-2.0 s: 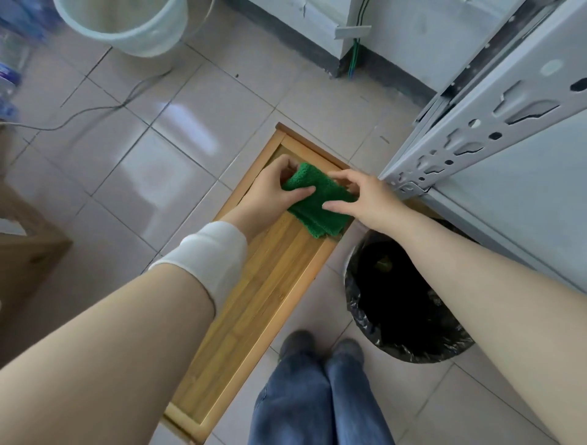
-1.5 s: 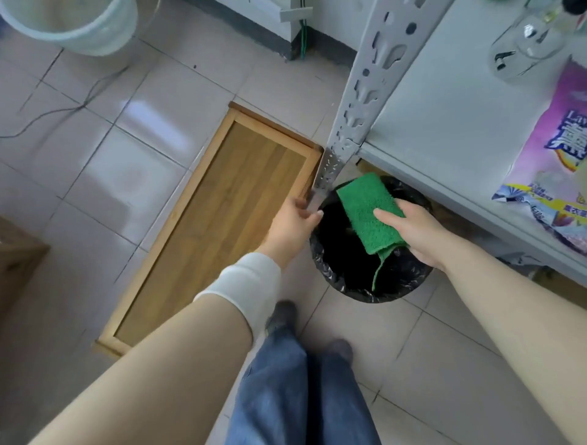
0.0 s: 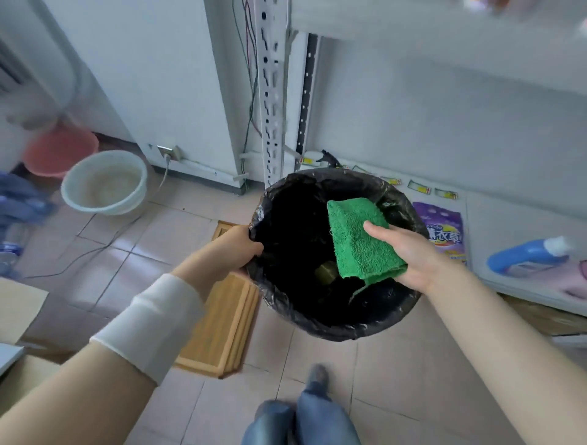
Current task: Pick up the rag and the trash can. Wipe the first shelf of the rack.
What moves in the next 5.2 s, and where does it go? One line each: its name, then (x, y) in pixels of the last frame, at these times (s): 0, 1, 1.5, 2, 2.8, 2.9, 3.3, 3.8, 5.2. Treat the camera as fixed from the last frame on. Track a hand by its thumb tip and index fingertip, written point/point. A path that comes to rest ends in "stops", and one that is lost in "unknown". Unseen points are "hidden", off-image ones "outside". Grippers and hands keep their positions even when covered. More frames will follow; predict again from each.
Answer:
green rag: (363, 241) outside outside outside outside outside outside outside outside
trash can with black liner: (335, 254) (371, 130) (371, 116) (384, 108) (391, 103) (389, 111) (388, 105) (385, 110) (385, 105)
left hand: (259, 248)/(263, 244) (293, 114)/(296, 118) (303, 93)/(304, 100) (307, 80)/(311, 83) (322, 59)/(308, 85) (315, 75)/(307, 86) (319, 68)/(306, 83) (311, 75)/(310, 80) (310, 72)/(310, 73)
right hand: (360, 224)/(350, 224) outside outside outside outside outside outside outside outside

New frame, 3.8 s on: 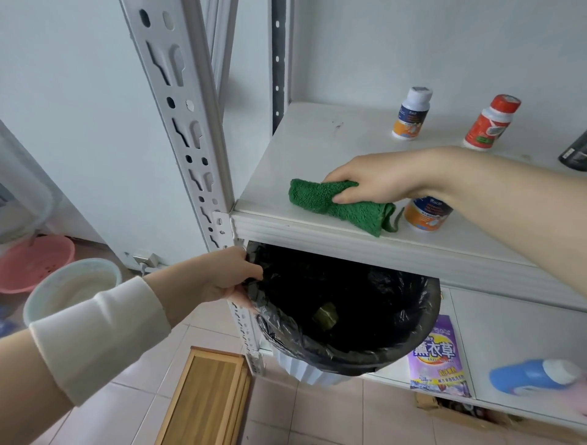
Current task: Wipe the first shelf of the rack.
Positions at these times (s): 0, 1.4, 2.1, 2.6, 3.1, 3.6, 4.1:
green rag: (342, 206) (338, 179) (289, 185) (332, 186) (330, 211) (330, 198) (363, 116)
right hand: (328, 199)/(321, 191) (330, 173)/(313, 155) (291, 183)/(272, 169) (323, 169)/(303, 165) (316, 211)/(301, 212) (306, 177)/(314, 198) (348, 109)/(369, 110)

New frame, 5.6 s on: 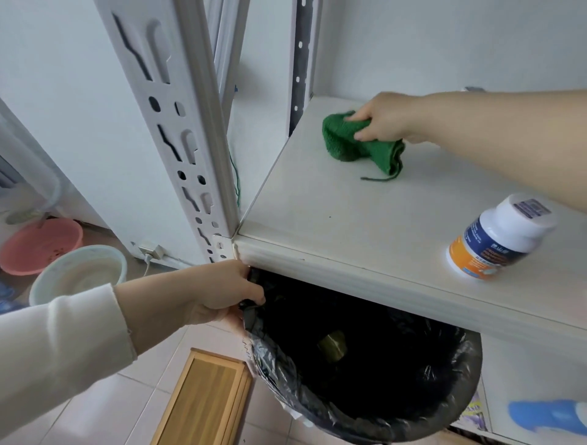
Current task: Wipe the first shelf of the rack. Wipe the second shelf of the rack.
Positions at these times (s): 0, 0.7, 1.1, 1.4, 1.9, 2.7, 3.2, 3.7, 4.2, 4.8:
green rag: (363, 145) (365, 216) (323, 254) (387, 354) outside outside outside outside outside outside
trash can with black liner: (361, 353) (353, 362) (348, 371) (358, 395) outside outside outside outside outside outside
left hand: (259, 306)/(263, 297) (259, 310)/(263, 308) (260, 320)/(264, 321) (267, 350)/(273, 351) (379, 423)/(384, 424) (452, 401)/(458, 395) (523, 420)/(529, 412) (534, 398)/(534, 391) (533, 392)/(525, 381) (534, 394)/(532, 389)
right hand: (353, 137)/(344, 120) (363, 182)/(357, 175) (336, 251)/(323, 224) (385, 329)/(371, 302) outside outside outside outside outside outside

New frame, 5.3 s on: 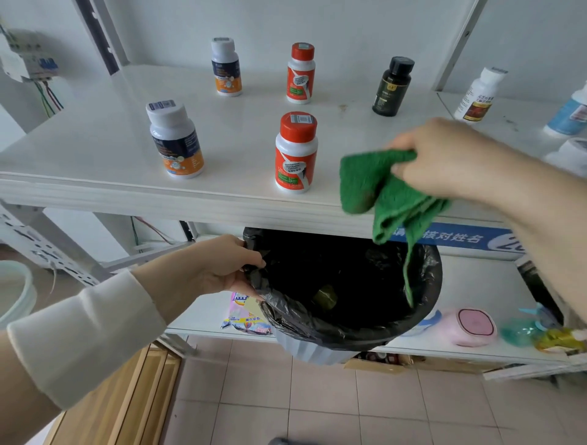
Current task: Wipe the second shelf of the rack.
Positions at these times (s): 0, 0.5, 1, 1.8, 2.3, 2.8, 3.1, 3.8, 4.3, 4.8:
green rag: (389, 192) (352, 201) (368, 106) (359, 105) (345, 103) (343, 133) (346, 163) (351, 182) (376, 251) (556, 313)
trash can with black liner: (343, 290) (341, 290) (343, 291) (342, 280) (345, 269) (341, 282) (338, 284) (336, 288) (337, 298) (444, 332)
left hand: (260, 269)/(263, 267) (259, 269)/(264, 268) (259, 269)/(268, 266) (263, 262)/(273, 249) (265, 264)/(274, 249) (260, 257)/(271, 247) (259, 256)/(268, 249) (259, 261)/(265, 257) (270, 281)/(277, 279) (373, 334)/(381, 330)
right hand: (400, 163)/(379, 157) (366, 199)/(331, 182) (389, 84)/(384, 77) (376, 77)/(374, 89) (339, 88)/(341, 85) (338, 115)/(342, 110) (342, 143)/(340, 135) (351, 170)/(346, 155) (380, 223)/(371, 204) (561, 277)/(535, 275)

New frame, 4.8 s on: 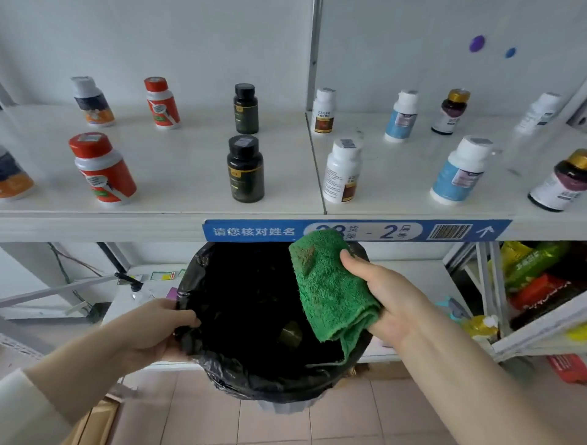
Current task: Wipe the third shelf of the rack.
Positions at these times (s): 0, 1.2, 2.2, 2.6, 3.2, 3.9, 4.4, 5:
green rag: (332, 286) (372, 148) (357, 146) (375, 180) (350, 137) (375, 189) (392, 186) (391, 199)
trash can with black liner: (273, 321) (386, 294) (387, 289) (382, 293) (387, 291) (380, 293) (386, 295) (385, 295)
left hand: (195, 330)/(206, 326) (309, 279)/(316, 277) (307, 274)/(316, 266) (306, 271)/(311, 266) (307, 272)/(314, 268) (307, 270)/(312, 266) (308, 275)/(314, 272) (313, 276)/(320, 274)
right hand: (333, 253)/(316, 255) (389, 139)/(379, 131) (372, 140)/(348, 129) (388, 172)/(363, 159) (362, 131)/(350, 120) (384, 179)/(364, 171) (399, 175)/(380, 157) (397, 189)/(381, 174)

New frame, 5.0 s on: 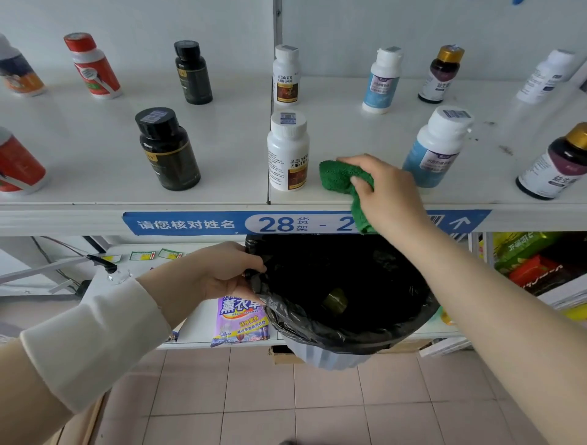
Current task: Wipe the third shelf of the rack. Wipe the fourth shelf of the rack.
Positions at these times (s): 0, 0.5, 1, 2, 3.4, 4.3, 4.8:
green rag: (348, 185) (344, 216) (480, 273) outside (475, 100) (470, 129) (518, 162)
trash can with black liner: (339, 294) (347, 301) (418, 320) (559, 301) (542, 284) (543, 282) (548, 287)
left hand: (261, 272)/(268, 270) (269, 278)/(277, 276) (333, 302)/(343, 299) (462, 283)/(472, 280) (449, 272)/(450, 265) (454, 263)/(453, 255) (459, 261)/(466, 256)
right hand: (353, 174)/(336, 156) (349, 203)/(329, 184) (481, 246)/(462, 226) outside (485, 91)/(477, 79) (473, 120)/(453, 113) (519, 145)/(496, 145)

